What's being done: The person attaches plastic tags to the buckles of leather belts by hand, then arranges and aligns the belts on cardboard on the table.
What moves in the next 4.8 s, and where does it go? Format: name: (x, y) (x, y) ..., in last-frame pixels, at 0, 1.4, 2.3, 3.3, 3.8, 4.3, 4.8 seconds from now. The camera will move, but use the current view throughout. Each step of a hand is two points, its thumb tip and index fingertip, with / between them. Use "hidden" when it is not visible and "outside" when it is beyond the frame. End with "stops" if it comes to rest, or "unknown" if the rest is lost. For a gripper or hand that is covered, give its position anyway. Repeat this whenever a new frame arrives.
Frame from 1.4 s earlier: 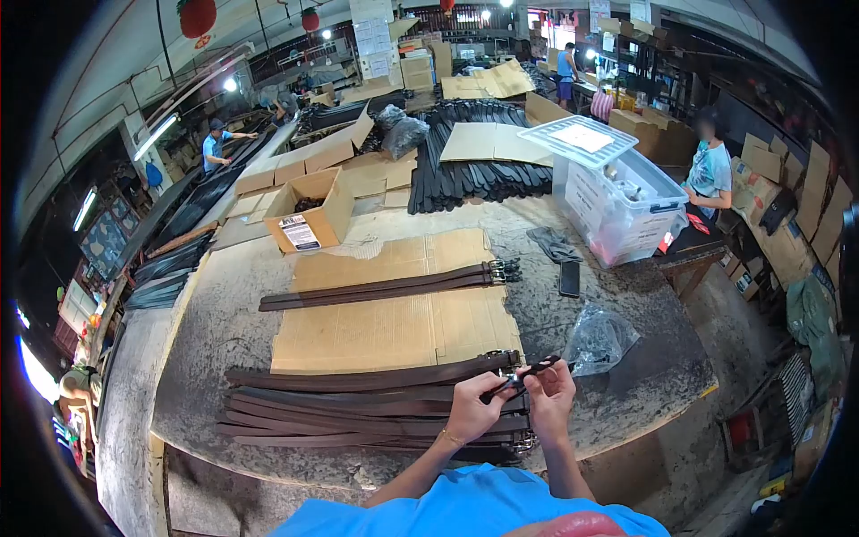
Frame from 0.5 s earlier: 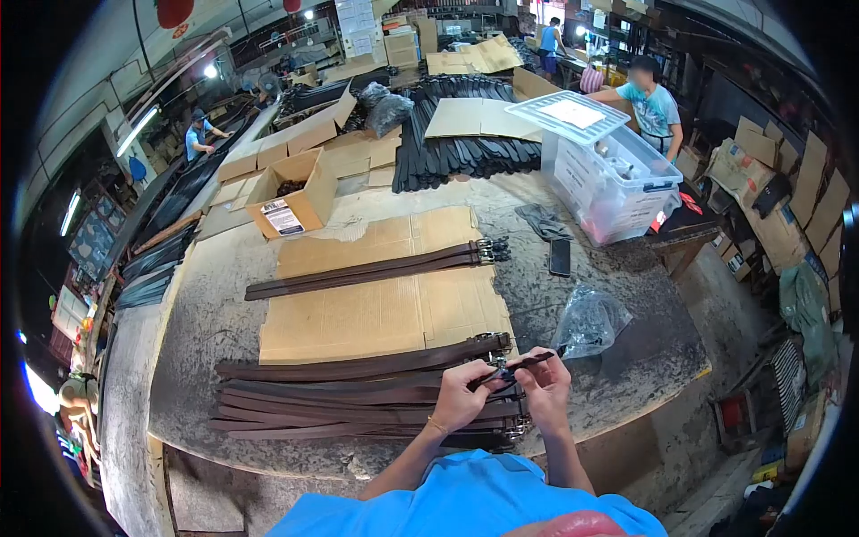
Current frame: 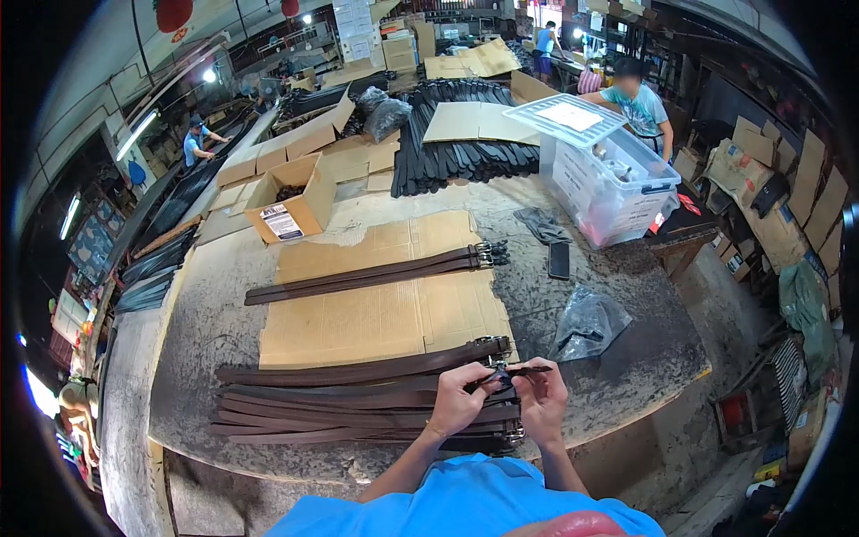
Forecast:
brown leather belt with buckle: (360, 391) (358, 391) (378, 390) (380, 375) (368, 352) (347, 289) (366, 283)
black plastic hang tag: (529, 371) (528, 361) (522, 345) (549, 312) (589, 287) (504, 265) (495, 260)
left hand: (496, 383)/(495, 376) (497, 383)/(498, 373) (491, 374)/(492, 374) (481, 372)/(467, 348) (245, 374)/(240, 361) (240, 300)/(238, 295) (290, 298)/(300, 277)
right hand: (513, 378)/(524, 364) (511, 370)/(513, 362) (512, 346)/(505, 351) (529, 321)/(530, 312) (584, 288)/(580, 290) (505, 261)/(503, 265) (492, 260)/(494, 268)

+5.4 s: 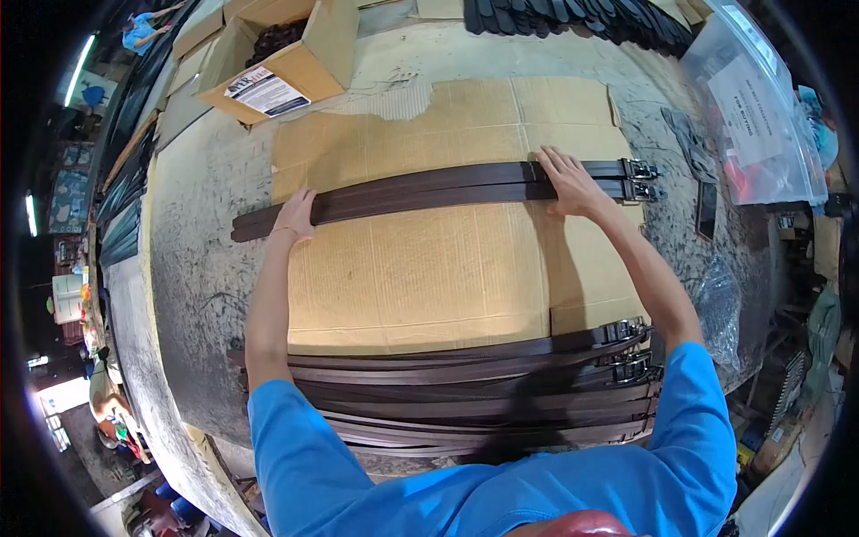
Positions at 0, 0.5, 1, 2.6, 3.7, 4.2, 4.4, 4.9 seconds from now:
brown leather belt with buckle: (432, 199) (441, 195) (455, 192) (449, 178) stops
left hand: (306, 224)/(312, 191) (393, 211)/(403, 167) (405, 207)/(414, 167) unknown
right hand: (553, 201)/(541, 152) (524, 196)/(511, 158) (523, 202)/(513, 162) unknown

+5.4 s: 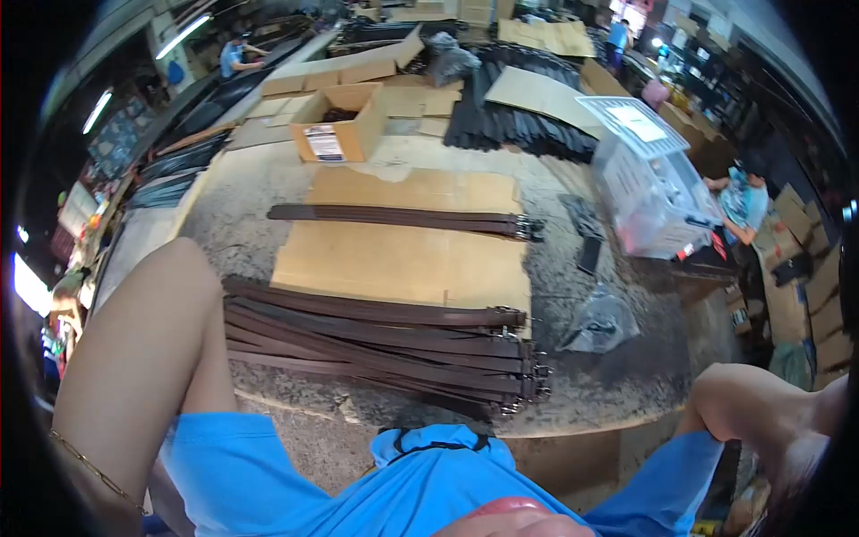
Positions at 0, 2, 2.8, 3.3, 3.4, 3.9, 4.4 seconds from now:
brown leather belt with buckle: hidden hidden (408, 312) (408, 312) (408, 312) (410, 312) (377, 322)
black plastic hang tag: hidden hidden hidden (573, 353) (575, 353) (585, 358) (526, 329)

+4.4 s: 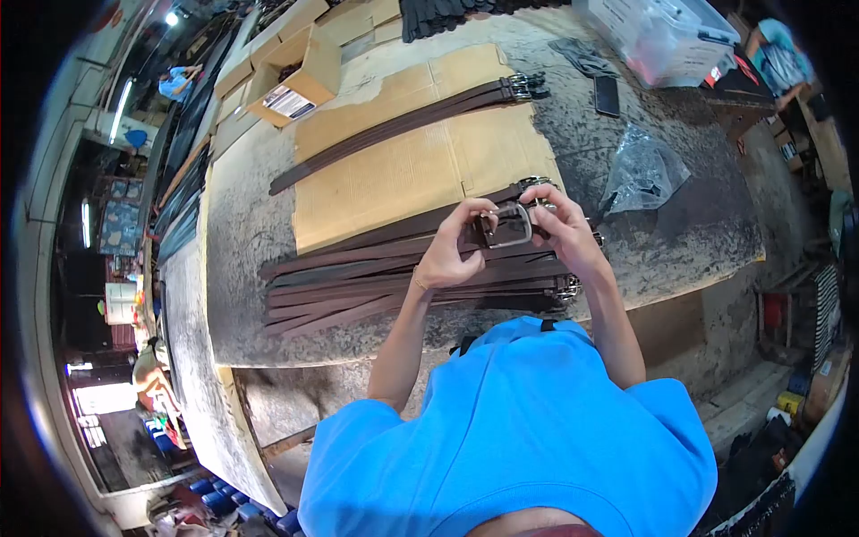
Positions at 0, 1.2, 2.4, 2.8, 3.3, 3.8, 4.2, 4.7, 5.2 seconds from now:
brown leather belt with buckle: (383, 250) (357, 262) (376, 253) (382, 248) (390, 245) (389, 244) (382, 248) stops
black plastic hang tag: (534, 204) (405, 271) (498, 202) (508, 149) (525, 145) (540, 160) (515, 164) stops
left hand: (488, 251)/(493, 213) (469, 262)/(464, 258) (495, 236)/(496, 221) (500, 209)/(500, 197) (519, 218)/(520, 208) (522, 223)/(520, 209) (517, 212)/(511, 208) stops
right hand: (535, 209)/(523, 200) (459, 276)/(463, 266) (539, 184)/(549, 162) (492, 242)/(530, 153) (512, 183)/(539, 136) (525, 170)/(540, 177) (511, 191)/(520, 179) (512, 186)/(515, 184) (514, 199)/(514, 183)

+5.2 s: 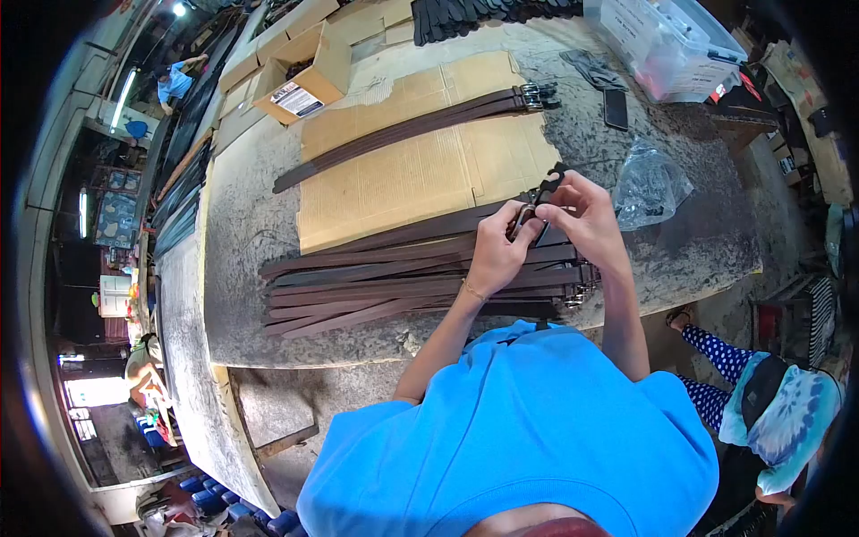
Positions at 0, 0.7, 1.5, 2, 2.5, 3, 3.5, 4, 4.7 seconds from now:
brown leather belt with buckle: (396, 255) (443, 208) (409, 129) (402, 123) (399, 126) (386, 124) (389, 132) (385, 130) (397, 124)
black plastic hang tag: (552, 181) (660, 128) (543, 93) (511, 77) stops
left hand: (536, 224)/(532, 220) (367, 249)/(365, 237) (311, 176)/(309, 163) (348, 162)/(350, 149) (342, 160)/(346, 146) (301, 164)/(298, 157) (321, 178)/(317, 172) (325, 171)/(327, 156) unknown
right hand: (541, 210)/(540, 195) (654, 131)/(658, 133) (550, 98)/(555, 103) (495, 104)/(494, 96) (502, 107)/(501, 103) (503, 109)/(501, 105) (502, 109)/(501, 104) (469, 111)/(465, 102) (450, 127)/(445, 115)

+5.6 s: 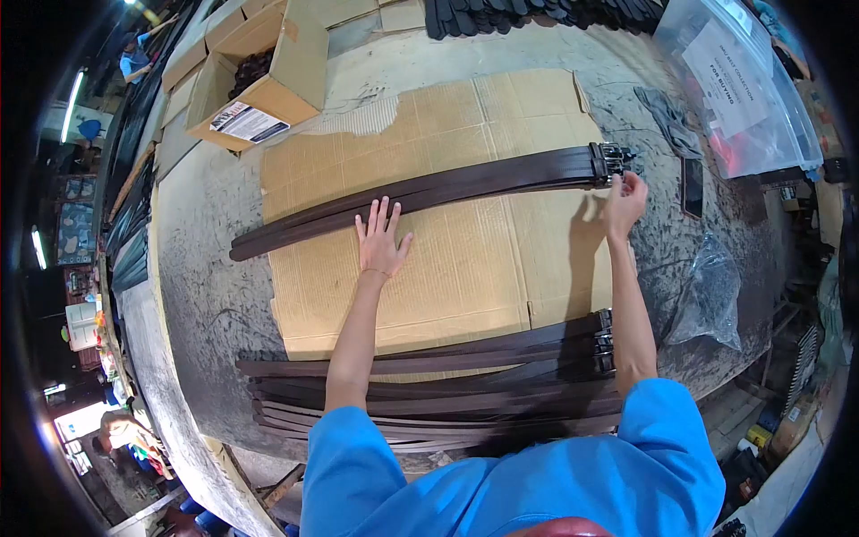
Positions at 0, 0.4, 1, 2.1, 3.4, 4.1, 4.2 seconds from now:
brown leather belt with buckle: (429, 196) (427, 195) (422, 195) (467, 230) stops
brown leather belt with buckle: hidden hidden hidden (494, 407) (523, 435) (538, 525) (537, 527)
black plastic hang tag: hidden hidden hidden hidden (696, 401) (665, 464) (658, 473)
right hand: (617, 175)/(625, 174) (545, 203)/(545, 168) (550, 203)/(551, 173) (685, 327)/(685, 327) (694, 402)/(698, 392) (678, 461)/(674, 452) (662, 475)/(657, 472)

